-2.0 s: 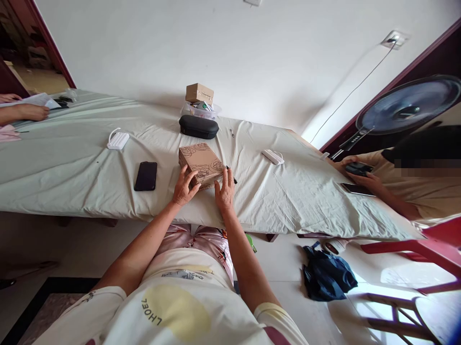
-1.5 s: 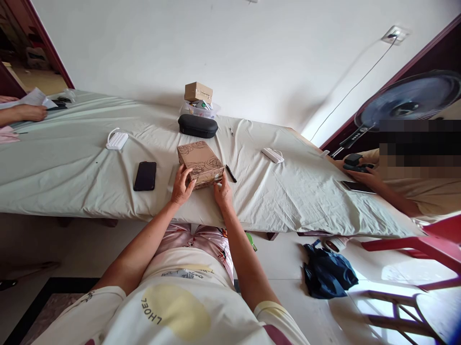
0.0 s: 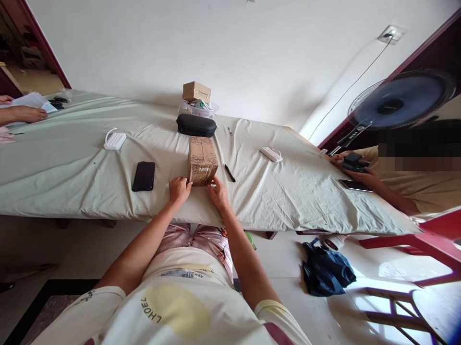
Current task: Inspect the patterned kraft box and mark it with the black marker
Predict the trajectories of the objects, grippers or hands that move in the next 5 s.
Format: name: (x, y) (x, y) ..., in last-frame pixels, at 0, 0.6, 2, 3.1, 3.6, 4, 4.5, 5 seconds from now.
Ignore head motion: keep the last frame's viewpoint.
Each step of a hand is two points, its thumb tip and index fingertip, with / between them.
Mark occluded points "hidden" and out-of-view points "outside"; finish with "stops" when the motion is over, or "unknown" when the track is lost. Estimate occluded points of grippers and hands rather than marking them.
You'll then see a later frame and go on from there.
left hand: (190, 183)/(188, 185) (189, 183)/(188, 187) (190, 183)/(189, 188) (199, 183)/(194, 169) (202, 182)/(195, 173) (193, 181)/(193, 172) (182, 175)/(183, 167) (185, 180)/(181, 174)
right hand: (209, 186)/(209, 174) (210, 186)/(208, 180) (213, 183)/(212, 182) (205, 187)/(201, 174) (204, 188)/(199, 175) (211, 184)/(207, 172) (224, 181)/(228, 172) (217, 187)/(221, 179)

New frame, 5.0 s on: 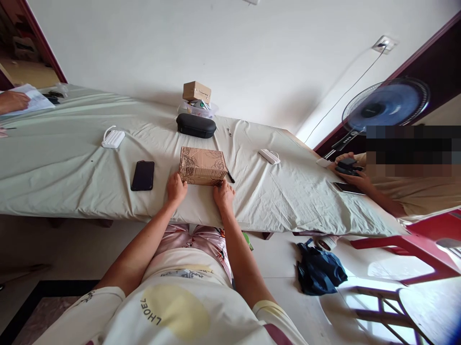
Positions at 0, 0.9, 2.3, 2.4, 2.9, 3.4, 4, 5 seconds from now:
left hand: (184, 180)/(181, 174) (198, 180)/(176, 164) (184, 180)/(176, 167) (186, 179)/(175, 166) (199, 183)/(174, 162) (192, 180)/(175, 163) (184, 179)/(182, 172) (186, 179)/(182, 174)
right hand: (216, 188)/(220, 180) (210, 181)/(228, 169) (213, 186)/(221, 173) (213, 185)/(222, 172) (207, 183)/(223, 170) (219, 183)/(228, 172) (222, 184)/(224, 177) (219, 185)/(223, 177)

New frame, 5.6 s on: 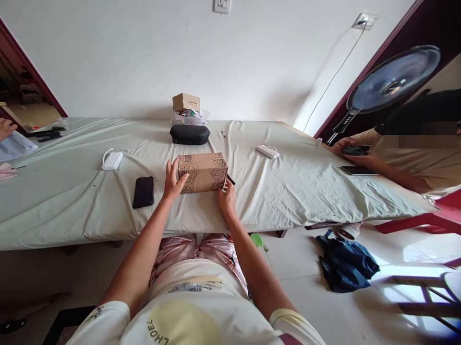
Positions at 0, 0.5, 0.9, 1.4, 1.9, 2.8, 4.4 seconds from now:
black marker: (230, 179) (230, 179) (230, 179) (230, 179) (230, 179) hidden (189, 194)
left hand: (187, 174)/(178, 160) (186, 173)/(185, 163) (185, 173)/(185, 162) (184, 176)/(185, 162) (190, 185)/(185, 176) (190, 184)/(185, 176) unknown
right hand: (221, 190)/(224, 180) (220, 190)/(222, 181) (220, 190)/(222, 180) (220, 190)/(223, 180) (221, 190)/(223, 180) (225, 182)/(224, 180) (192, 200)/(190, 196)

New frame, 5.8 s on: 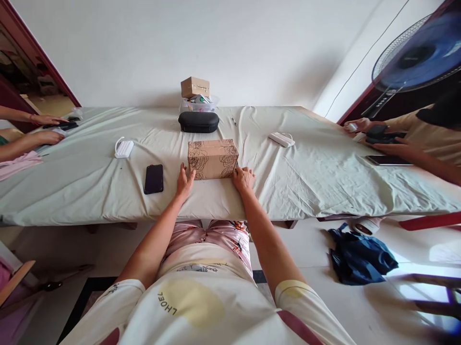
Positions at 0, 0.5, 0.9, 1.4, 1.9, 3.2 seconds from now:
black smartphone: (154, 178) (154, 178) (154, 176) (156, 181) (166, 180) (205, 178)
left hand: (193, 170)/(183, 162) (173, 182)/(172, 176) (160, 183)/(144, 184) (165, 189)/(147, 186) (162, 186)/(159, 188) (197, 194)/(199, 186)
right hand: (234, 171)/(233, 169) (242, 169)/(242, 164) (245, 170)/(244, 163) (254, 171)/(256, 163) (253, 172)/(253, 168) (210, 199)/(208, 194)

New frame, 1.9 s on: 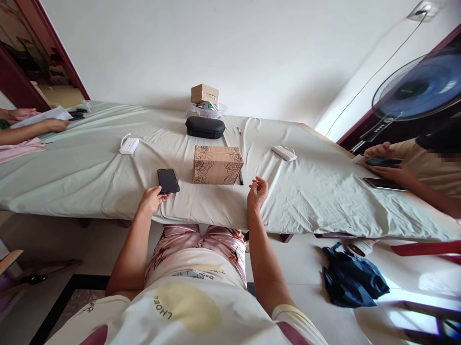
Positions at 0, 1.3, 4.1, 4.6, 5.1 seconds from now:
black smartphone: (168, 181) (207, 183) (157, 183) stops
left hand: (164, 186)/(160, 188) (199, 198)/(201, 190) unknown
right hand: (255, 183)/(255, 178) (212, 204)/(209, 199) unknown

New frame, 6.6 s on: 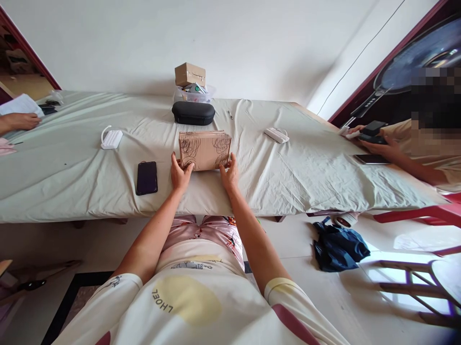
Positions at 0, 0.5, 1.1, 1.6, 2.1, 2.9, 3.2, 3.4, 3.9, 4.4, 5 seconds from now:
left hand: (192, 164)/(173, 152) (187, 162)/(181, 153) (200, 170)/(203, 158) (194, 167)/(190, 154) (189, 171)/(182, 163) (189, 166)/(181, 155) (192, 166)/(188, 156) (192, 165)/(190, 157) (190, 165)/(192, 160) (184, 164)/(183, 156) (188, 169)/(183, 158)
right hand: (220, 165)/(229, 153) (227, 161)/(228, 155) (205, 170)/(203, 159) (225, 163)/(230, 155) (222, 173)/(224, 161) (231, 164)/(235, 154) (229, 164)/(229, 155) (225, 165)/(223, 155) (211, 172)/(202, 164) (230, 164)/(233, 154) (225, 169)/(226, 162)

